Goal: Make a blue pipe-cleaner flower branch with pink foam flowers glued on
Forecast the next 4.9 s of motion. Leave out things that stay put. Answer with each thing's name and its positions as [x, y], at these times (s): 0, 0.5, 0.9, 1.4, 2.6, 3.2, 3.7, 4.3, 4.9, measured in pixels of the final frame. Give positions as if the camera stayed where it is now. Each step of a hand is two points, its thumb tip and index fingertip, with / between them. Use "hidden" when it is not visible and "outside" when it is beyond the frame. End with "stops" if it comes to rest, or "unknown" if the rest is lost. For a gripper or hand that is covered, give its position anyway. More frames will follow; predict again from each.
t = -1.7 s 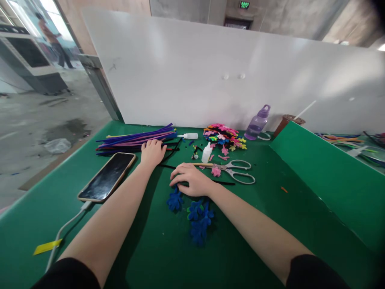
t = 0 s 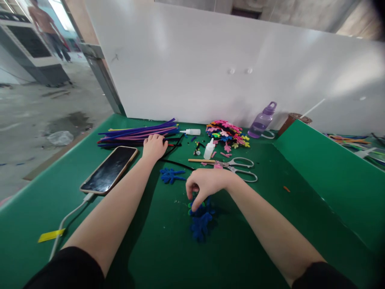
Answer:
green foam leaf: [191, 209] [178, 193] [178, 193] [172, 189] stops
blue foam leaf: [197, 209] [175, 187] [173, 176] [173, 176] [173, 176] [173, 176] hidden hidden hidden
blue foam leaf: [206, 216] [206, 216] [206, 216] [206, 216] [206, 216] [190, 219] [165, 186] [162, 183] [162, 183]
blue foam leaf: [200, 229] [200, 229] [200, 229] [200, 229] [200, 229] [200, 229] [200, 229] [166, 208] [162, 202]
right hand: [193, 210]/[193, 201] [177, 186]/[178, 185] [185, 198]/[187, 191] [200, 217]/[195, 204] [185, 204]/[178, 207] [192, 216]/[183, 214] [180, 192]/[174, 185] [181, 195]/[179, 191] [182, 174]/[178, 175]

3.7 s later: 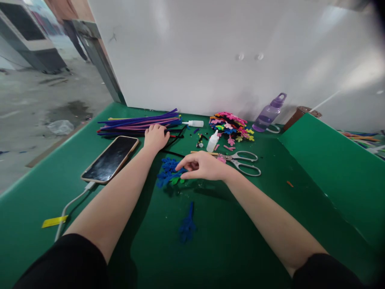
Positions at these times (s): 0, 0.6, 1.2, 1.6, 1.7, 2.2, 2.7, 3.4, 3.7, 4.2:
blue foam leaf: [188, 226] [169, 199] [165, 193] stops
black pipe cleaner: [174, 140] [174, 140] [174, 140] [174, 140] [174, 140] [174, 140] [172, 140] [167, 141] [164, 146] [159, 151]
left hand: [169, 132]/[167, 129] [169, 132]/[167, 128] [166, 131]/[167, 129] [165, 128]/[167, 126] [165, 127]/[165, 122] [163, 129]/[163, 126] [164, 129]/[165, 128] [183, 126]/[188, 123] [179, 146]/[186, 142] [179, 164]/[186, 159]
right hand: [184, 183]/[177, 177] [185, 187]/[183, 183] [185, 166]/[181, 166] [186, 164]/[182, 164] [187, 164]/[182, 164] [186, 165]/[182, 165] [186, 165]/[183, 165] [196, 158]/[191, 156] [220, 154]/[225, 154] [221, 163]/[223, 161]

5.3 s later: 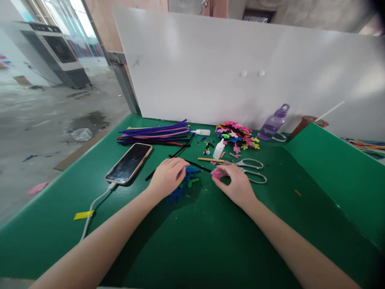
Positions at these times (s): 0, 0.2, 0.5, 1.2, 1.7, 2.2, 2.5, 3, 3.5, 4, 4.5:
white glue bottle with yellow label: [219, 149] [219, 149] [219, 149] [219, 149] [219, 149] [219, 149] [217, 150] [217, 163] [221, 159] stops
pink foam flower: [218, 173] [207, 184] [208, 183] [211, 179] stops
pink foam flower: [215, 174] [204, 186] [203, 185] [202, 185] [202, 187] [201, 187] [201, 187] [200, 187] [199, 185] [201, 183] [200, 187]
left hand: [186, 169]/[190, 167] [195, 172]/[197, 172] [194, 177]/[196, 178] [203, 191]/[207, 192] [200, 180]/[201, 183] [197, 176]/[201, 176] [194, 174]/[198, 175] [203, 194]/[205, 185] [202, 181]/[203, 182] [204, 183]/[204, 181] [208, 189]/[213, 181]
right hand: [217, 178]/[216, 169] [206, 190]/[205, 181] [209, 189]/[207, 178] [227, 168]/[225, 164] [229, 165]/[225, 162] [220, 158]/[227, 147] [216, 155]/[222, 146] [220, 166]/[216, 163] [225, 162]/[219, 162] stops

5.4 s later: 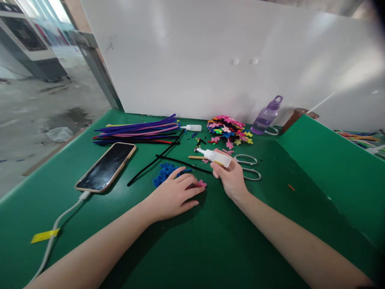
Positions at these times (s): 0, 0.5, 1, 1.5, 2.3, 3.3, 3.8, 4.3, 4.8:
white glue bottle with yellow label: [217, 157] [226, 161] [224, 162] [223, 161] [222, 162] [222, 161] [216, 168] stops
left hand: [197, 203]/[206, 192] [197, 200]/[209, 189] [197, 197]/[206, 190] [195, 188]/[199, 186] [196, 194]/[201, 192] [191, 181]/[194, 179] [190, 182]/[194, 182] [187, 180]/[190, 182] [189, 171]/[193, 173]
right hand: [214, 163]/[216, 155] [231, 155]/[227, 165] [229, 155]/[226, 166] [227, 155]/[225, 167] [227, 156]/[224, 166] [226, 156]/[218, 162] [211, 166]/[210, 169] stops

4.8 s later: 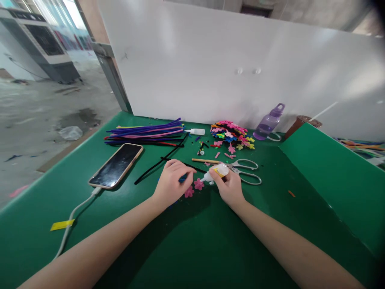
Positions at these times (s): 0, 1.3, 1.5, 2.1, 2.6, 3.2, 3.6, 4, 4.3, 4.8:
left hand: [193, 172]/[196, 174] [191, 167]/[194, 169] [191, 166]/[194, 168] [192, 169]/[196, 168] [195, 170]/[200, 168] [192, 168]/[197, 167] [194, 169]/[197, 167] [195, 171]/[196, 170] [193, 184]/[196, 182] [197, 185]/[198, 183]
right hand: [211, 171]/[211, 172] [211, 169]/[210, 171] [210, 169]/[209, 171] [211, 169]/[209, 171] [212, 168]/[210, 167] [216, 168]/[213, 170] [213, 167]/[211, 169] [208, 172]/[207, 170] [215, 165]/[213, 166] [219, 162]/[215, 166]

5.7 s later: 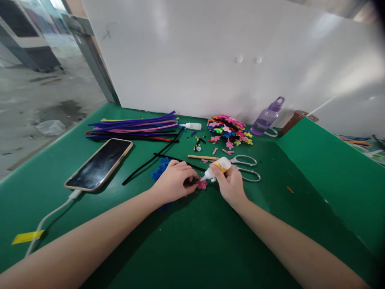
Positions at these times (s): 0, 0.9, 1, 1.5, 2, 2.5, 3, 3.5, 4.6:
left hand: [198, 185]/[198, 183] [197, 182]/[195, 180] [199, 184]/[198, 177] [204, 188]/[204, 173] stops

